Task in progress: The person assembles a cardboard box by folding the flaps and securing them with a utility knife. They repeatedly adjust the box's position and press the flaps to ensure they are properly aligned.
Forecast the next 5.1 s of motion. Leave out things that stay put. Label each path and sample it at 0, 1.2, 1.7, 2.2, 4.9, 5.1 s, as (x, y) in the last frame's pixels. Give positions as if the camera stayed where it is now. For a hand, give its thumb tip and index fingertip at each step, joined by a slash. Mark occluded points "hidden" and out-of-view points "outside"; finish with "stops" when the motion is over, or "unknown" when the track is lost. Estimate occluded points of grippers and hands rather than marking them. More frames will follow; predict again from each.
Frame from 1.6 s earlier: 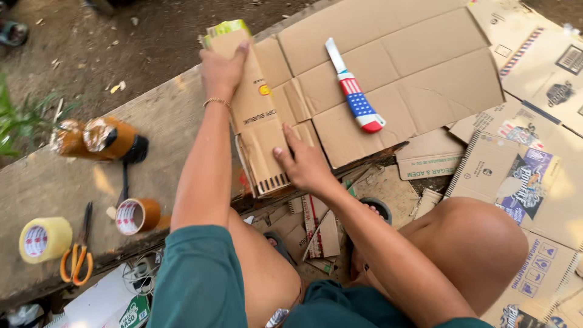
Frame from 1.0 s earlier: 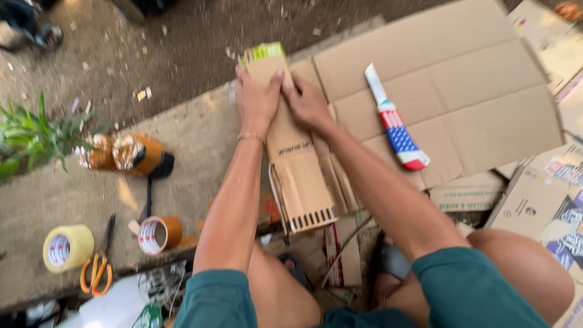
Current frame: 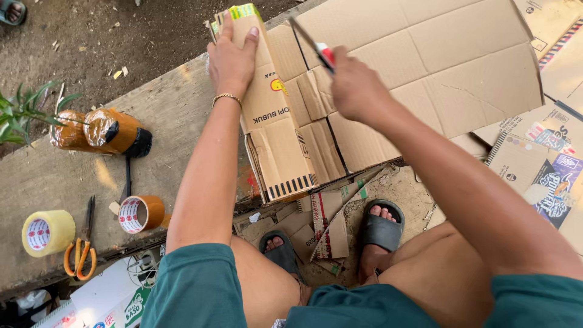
partly folded brown cardboard box: (269, 105) hidden hidden (292, 87) (330, 135) (322, 135)
American flag utility knife: (326, 56) (325, 137) (354, 217) (405, 100) (343, 91) (343, 91)
right hand: (341, 81)/(343, 64) (343, 135)/(335, 127) (378, 226)/(364, 200) (419, 119)/(414, 82) (318, 69)/(328, 73) (312, 75)/(302, 83)

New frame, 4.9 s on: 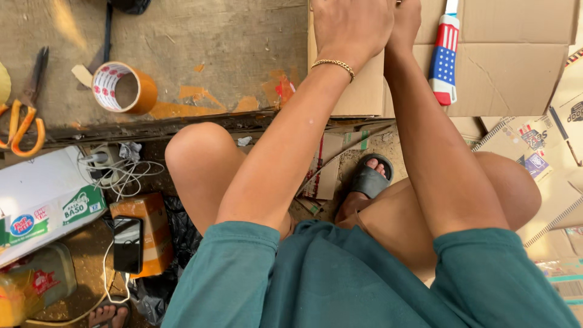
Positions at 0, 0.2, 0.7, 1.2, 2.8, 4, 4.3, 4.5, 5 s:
partly folded brown cardboard box: (364, 68) (362, 63) (326, 25) (310, 30) (293, 17) (318, 32) (307, 38) (303, 40) (274, 6)
American flag utility knife: (445, 55) (445, 55) (445, 55) (445, 55) (445, 55) (445, 55) (445, 55) (445, 55) outside
left hand: outside/(371, 10) outside outside outside outside outside unknown
right hand: outside outside outside outside (370, 12)/outside unknown

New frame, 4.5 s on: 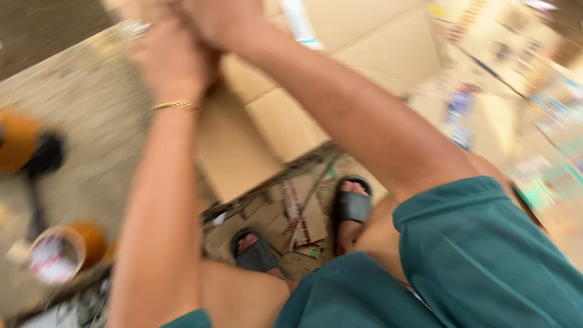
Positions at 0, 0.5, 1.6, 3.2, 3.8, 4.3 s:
partly folded brown cardboard box: (228, 114) (191, 92) (200, 99) hidden hidden (197, 95)
American flag utility knife: (308, 38) (290, 48) (204, 31) (254, 97) (312, 187) (321, 66)
left hand: (206, 36)/(176, 11) (194, 33)/(174, 18) (177, 41)/outside unknown

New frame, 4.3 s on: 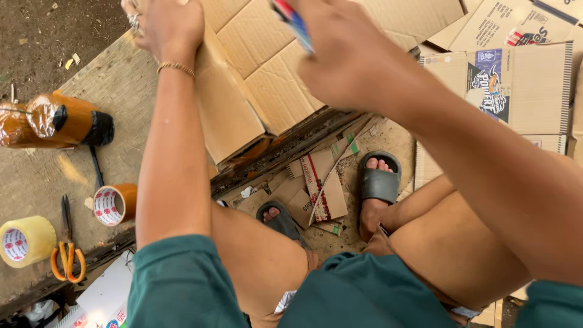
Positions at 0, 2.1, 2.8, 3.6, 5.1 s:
partly folded brown cardboard box: (219, 77) (223, 52) (210, 42) (224, 42) (269, 68)
American flag utility knife: (291, 20) (360, 124) outside (270, 30) (270, 30)
left hand: outside (153, 18)/(133, 2) (227, 77)/(213, 69) (217, 55)/(191, 37) (247, 29)/(202, 12)
right hand: (317, 56)/(299, 10) (407, 113)/(404, 75) (361, 12)/outside (234, 4)/(259, 28) (258, 10)/(249, 33)

